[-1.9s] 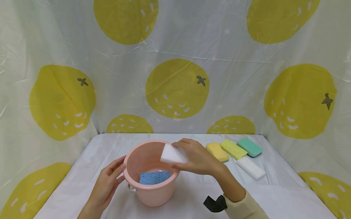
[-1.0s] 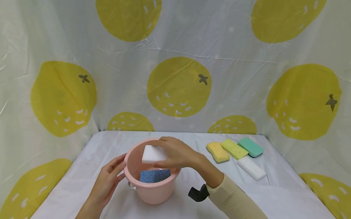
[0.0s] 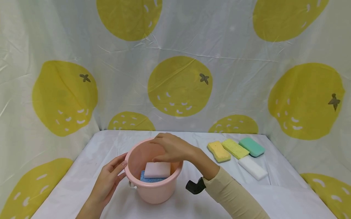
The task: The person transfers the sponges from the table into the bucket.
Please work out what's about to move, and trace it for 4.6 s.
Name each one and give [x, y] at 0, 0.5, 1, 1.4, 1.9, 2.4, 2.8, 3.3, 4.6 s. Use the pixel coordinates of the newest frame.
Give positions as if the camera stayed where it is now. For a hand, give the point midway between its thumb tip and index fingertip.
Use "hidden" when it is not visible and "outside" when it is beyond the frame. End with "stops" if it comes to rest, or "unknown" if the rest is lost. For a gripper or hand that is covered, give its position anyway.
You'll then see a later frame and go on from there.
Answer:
right hand: [155, 153] [162, 151] [172, 147] [183, 146] [200, 143] [217, 142] [229, 143] [242, 146] [256, 165]

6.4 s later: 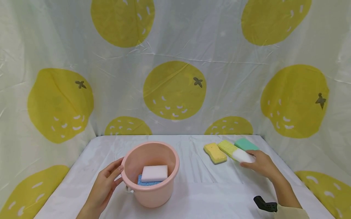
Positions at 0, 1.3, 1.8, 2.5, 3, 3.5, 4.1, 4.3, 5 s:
white rectangular sponge: [244, 158] [230, 151] [221, 150] [212, 147] [205, 143] [195, 139] [178, 139] [172, 141] [157, 147]
right hand: [248, 159] [233, 153] [224, 152] [216, 148] [208, 145] [197, 141] [180, 142] [175, 144] [161, 150]

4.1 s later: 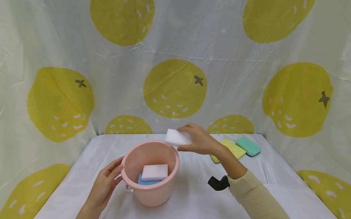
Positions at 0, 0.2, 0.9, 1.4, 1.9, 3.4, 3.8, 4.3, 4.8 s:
white rectangular sponge: [178, 138] [172, 140] [158, 147] [153, 150] [154, 169] stops
right hand: [181, 141] [175, 143] [161, 149] [156, 152] [156, 149] [180, 145] [188, 142] [201, 140] [216, 138]

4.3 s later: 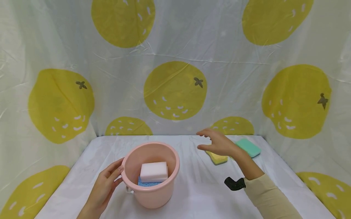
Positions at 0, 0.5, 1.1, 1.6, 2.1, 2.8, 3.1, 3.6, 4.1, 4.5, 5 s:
right hand: [201, 142] [216, 139] [229, 141] [237, 141] [244, 141] [256, 147] [256, 148] [256, 147] [258, 146] [259, 143] [256, 142]

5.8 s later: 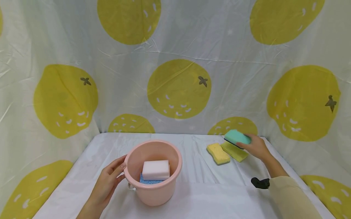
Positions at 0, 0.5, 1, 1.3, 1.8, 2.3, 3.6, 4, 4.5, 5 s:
green scouring sponge: [238, 139] [227, 136] [219, 134] [215, 134] [211, 133] [207, 133] [183, 134] [171, 137] [162, 142] [156, 146]
right hand: [245, 139] [234, 136] [226, 134] [222, 134] [218, 134] [214, 134] [189, 136] [179, 138] [168, 142] [162, 145]

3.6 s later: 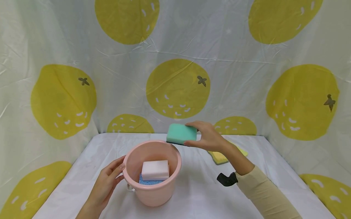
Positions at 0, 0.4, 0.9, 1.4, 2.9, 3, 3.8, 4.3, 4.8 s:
green scouring sponge: [182, 134] [171, 137] [161, 142] [155, 147] [159, 164] stops
right hand: [188, 136] [178, 138] [168, 143] [161, 145] [178, 140] [180, 140] [198, 136] [210, 135] [220, 136]

